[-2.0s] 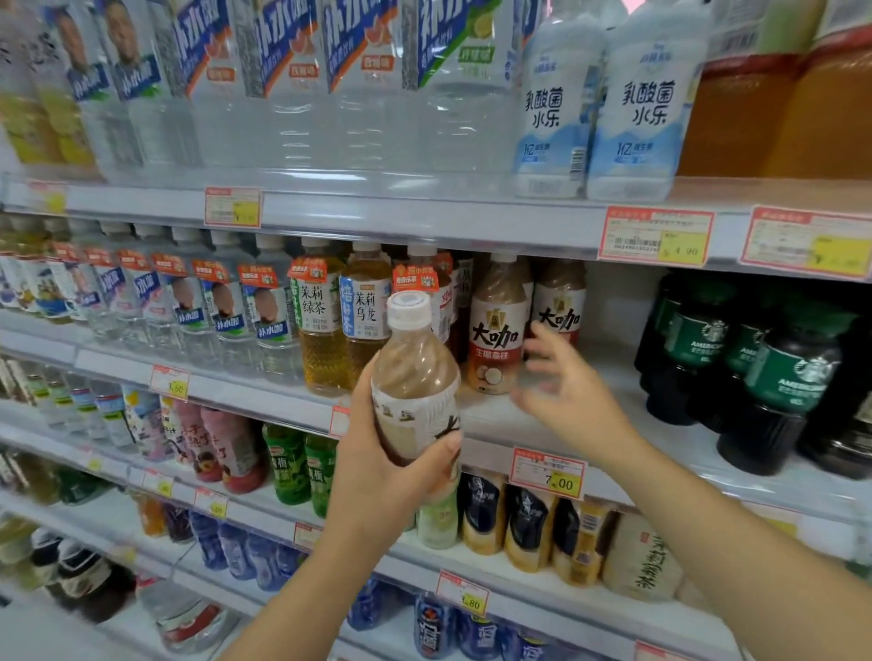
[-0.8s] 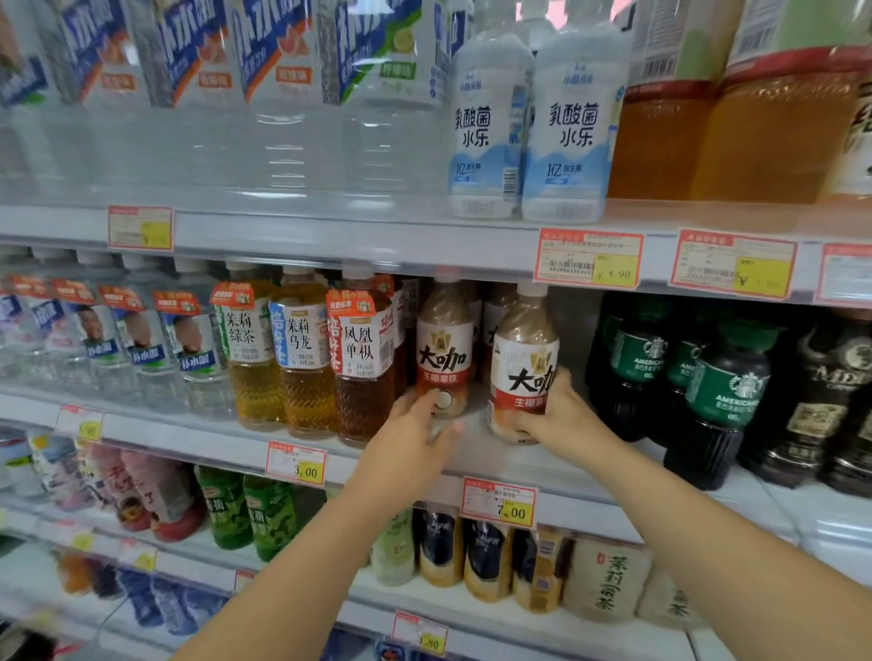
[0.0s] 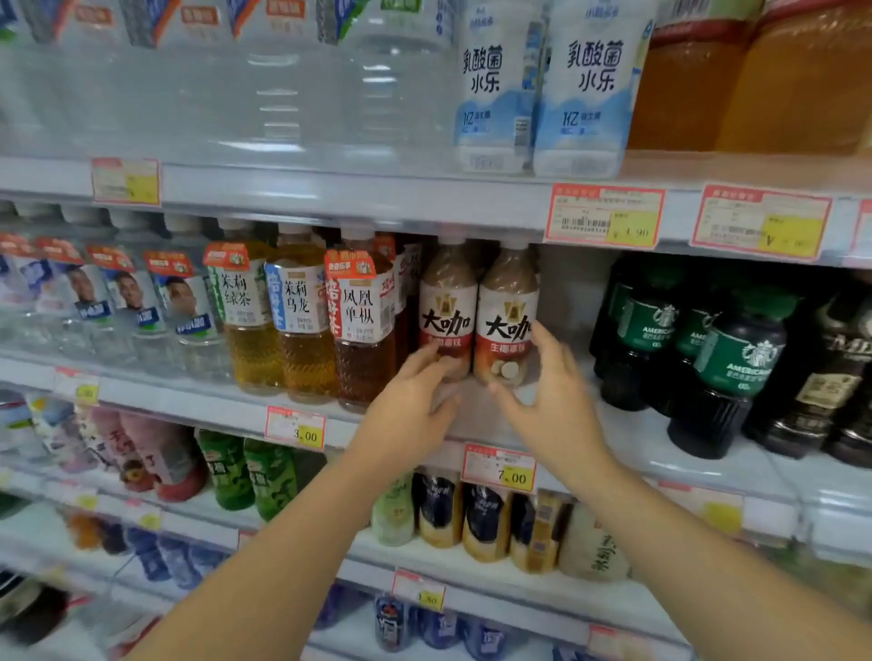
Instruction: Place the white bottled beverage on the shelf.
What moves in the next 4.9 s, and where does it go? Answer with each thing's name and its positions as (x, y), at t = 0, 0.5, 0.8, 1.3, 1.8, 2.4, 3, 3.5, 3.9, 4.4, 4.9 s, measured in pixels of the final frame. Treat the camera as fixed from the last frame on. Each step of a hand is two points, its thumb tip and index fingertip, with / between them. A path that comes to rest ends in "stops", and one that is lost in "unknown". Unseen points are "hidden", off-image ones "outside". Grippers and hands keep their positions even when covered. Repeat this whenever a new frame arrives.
white-label coconut latte bottle: hidden outside outside outside outside (453, 344) (451, 336) (441, 331) (443, 314) stops
left hand: (455, 389)/(461, 351) outside outside outside outside/(346, 631) (488, 398)/(435, 316) (482, 364)/(418, 299) (462, 390)/(397, 313) (429, 493)/(416, 425) outside outside
right hand: (491, 380)/(527, 321) outside outside outside (351, 638)/(342, 595) (535, 455)/(540, 403) (542, 456)/(541, 422) (544, 456)/(542, 423) (526, 543)/(508, 522) outside outside

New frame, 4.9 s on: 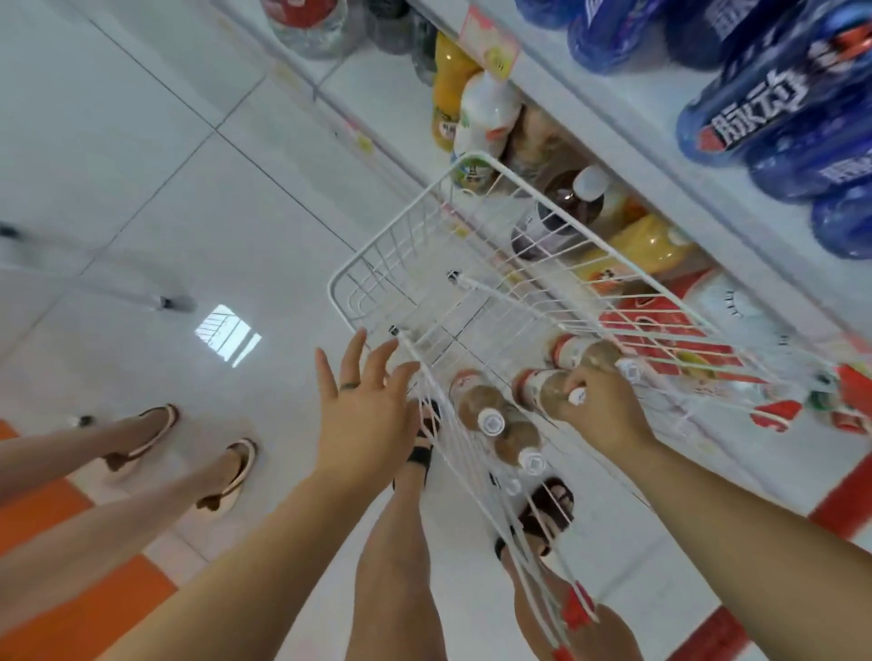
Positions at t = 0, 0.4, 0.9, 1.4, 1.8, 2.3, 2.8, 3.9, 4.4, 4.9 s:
white-label coconut latte bottle: (548, 391) (625, 397) hidden hidden hidden hidden hidden hidden hidden hidden
white-label coconut latte bottle: (478, 405) (559, 407) outside hidden hidden hidden hidden hidden hidden hidden
left hand: (409, 403)/(410, 370) (484, 420)/(503, 390) outside unknown
right hand: (558, 399)/(563, 394) (635, 410)/(640, 394) unknown

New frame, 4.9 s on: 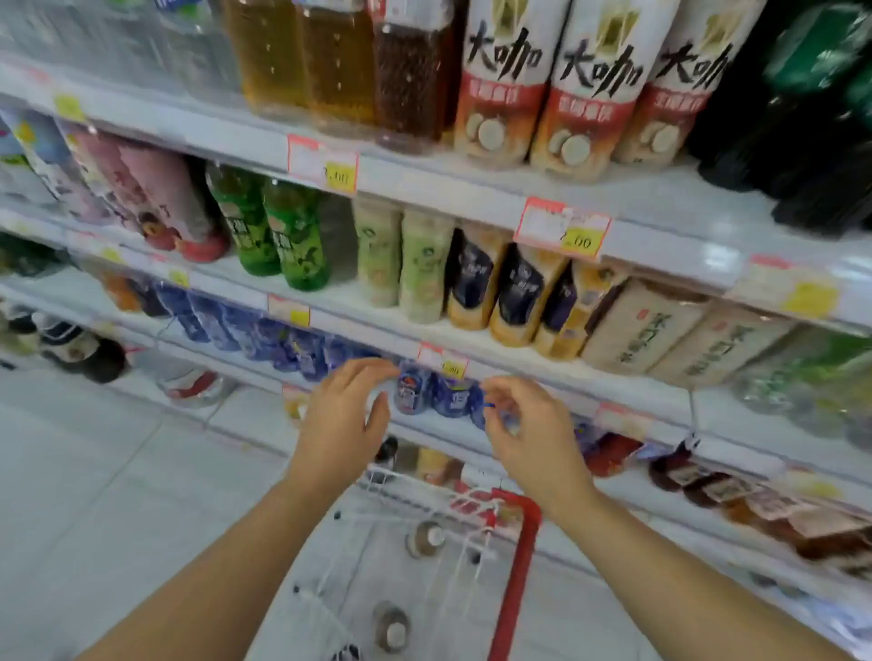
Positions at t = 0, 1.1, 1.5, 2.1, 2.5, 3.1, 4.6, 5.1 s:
white-label coconut latte bottle: (391, 627) (367, 603) (417, 474) (865, 65) (776, 48) (689, 77) stops
left hand: (383, 391)/(396, 372) (310, 649)/(313, 600) (432, 516)/(420, 417) (815, 210)/(806, 21) (800, 131)/(733, 3) (638, 184)/(606, 98) (406, 393)/(414, 367) (284, 629)/(289, 613)
right hand: (485, 410)/(477, 387) (383, 604)/(375, 595) (452, 458)/(440, 455) (814, 282)/(804, 239) (811, 285)/(810, 228) (733, 208)/(765, 132) (479, 405)/(470, 384) (414, 568)/(419, 546)

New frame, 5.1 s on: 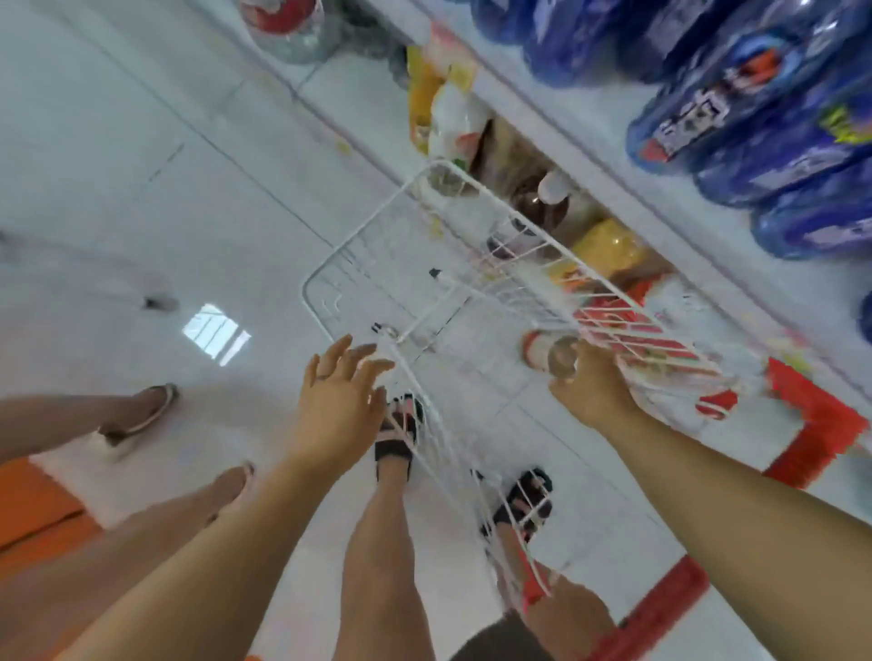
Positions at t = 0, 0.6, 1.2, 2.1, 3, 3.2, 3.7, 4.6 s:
white-label coconut latte bottle: (552, 353) (572, 388) hidden hidden hidden hidden hidden hidden
left hand: (379, 389)/(387, 370) (471, 386)/(488, 341) unknown
right hand: (552, 383)/(564, 358) (619, 408)/(624, 407) unknown

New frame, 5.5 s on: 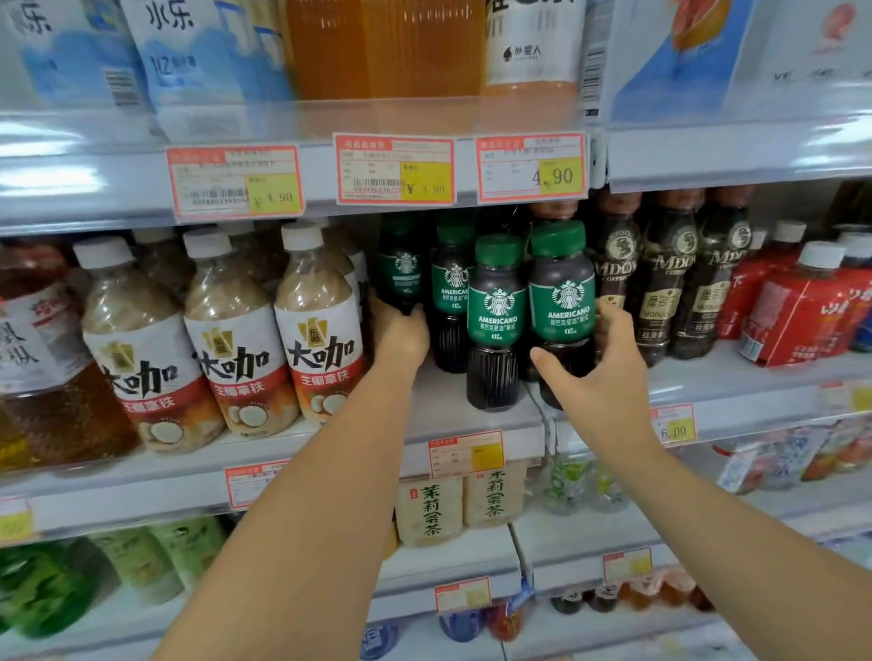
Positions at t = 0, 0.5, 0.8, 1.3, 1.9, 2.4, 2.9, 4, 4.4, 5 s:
green-capped Starbucks Americano bottle: (563, 313) (563, 315) (579, 314) (618, 302) (620, 299) (606, 301) stops
green-capped Starbucks Americano bottle: (402, 281) (404, 291) (416, 308) (469, 324) (481, 329) stops
green-capped Starbucks Americano bottle: hidden hidden hidden (403, 268) (403, 268) (397, 256) (404, 244) (403, 274) (403, 273) (402, 283)
left hand: (420, 304)/(375, 282) (420, 317)/(382, 304) (434, 335)/(395, 304) (498, 364)/(442, 296) (438, 309)/(406, 283) (405, 246)/(366, 225) (413, 248)/(383, 219) (422, 299)/(379, 261) (419, 299)/(378, 263) (501, 354)/(455, 296)
right hand: (531, 349)/(575, 299) (533, 351)/(574, 301) (542, 346)/(588, 299) (576, 334)/(620, 284) (581, 332)/(619, 289) (576, 336)/(610, 291) stops

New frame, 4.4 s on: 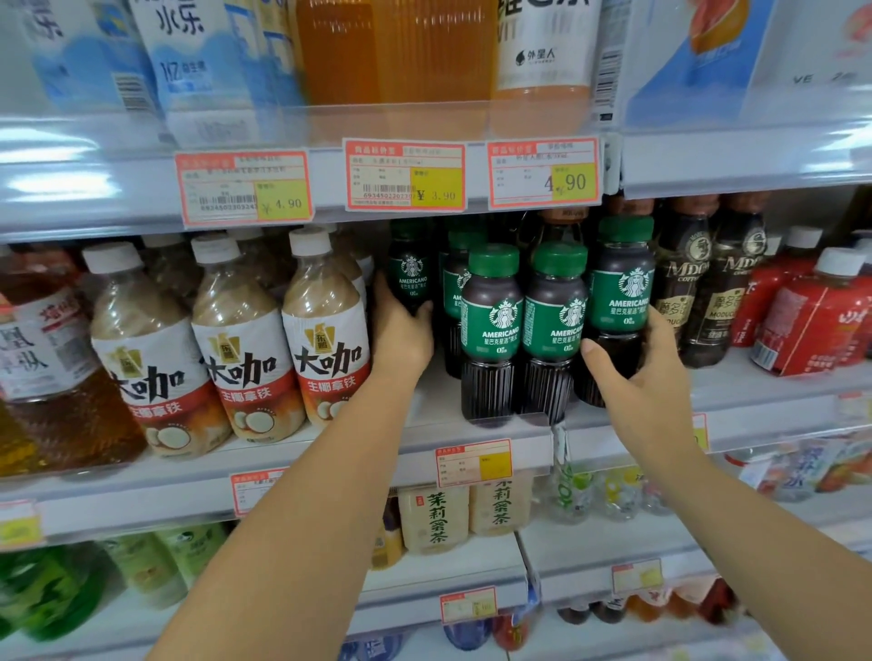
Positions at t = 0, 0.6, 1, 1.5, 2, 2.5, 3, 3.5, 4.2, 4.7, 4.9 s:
green-capped Starbucks Americano bottle: (619, 307) (617, 307) (618, 305) (617, 306) (617, 308) (621, 310) (498, 320) (480, 323) (473, 321) stops
green-capped Starbucks Americano bottle: (550, 334) (550, 334) (550, 334) (550, 334) (550, 334) (552, 328) (433, 329) (421, 324) stops
green-capped Starbucks Americano bottle: (490, 335) (485, 334) (414, 303) (409, 295) (414, 296) (418, 303) hidden hidden hidden hidden hidden
left hand: (426, 303)/(385, 267) (510, 361)/(463, 301) (434, 327)/(387, 282) (427, 320)/(388, 280) (448, 325)/(403, 276) (578, 370)/(531, 314) (454, 377)/(414, 308) (440, 367)/(389, 300) (437, 369)/(383, 293) (441, 379)/(399, 298) (456, 408)/(467, 346)
right hand: (584, 341)/(619, 296) (584, 341)/(621, 295) (584, 340)/(620, 296) (583, 342)/(622, 297) (584, 342)/(619, 296) (581, 349)/(621, 300) (467, 367)/(500, 309) (455, 367)/(488, 314) (451, 371)/(495, 307) (476, 370)/(507, 301) (532, 343)/(577, 283)

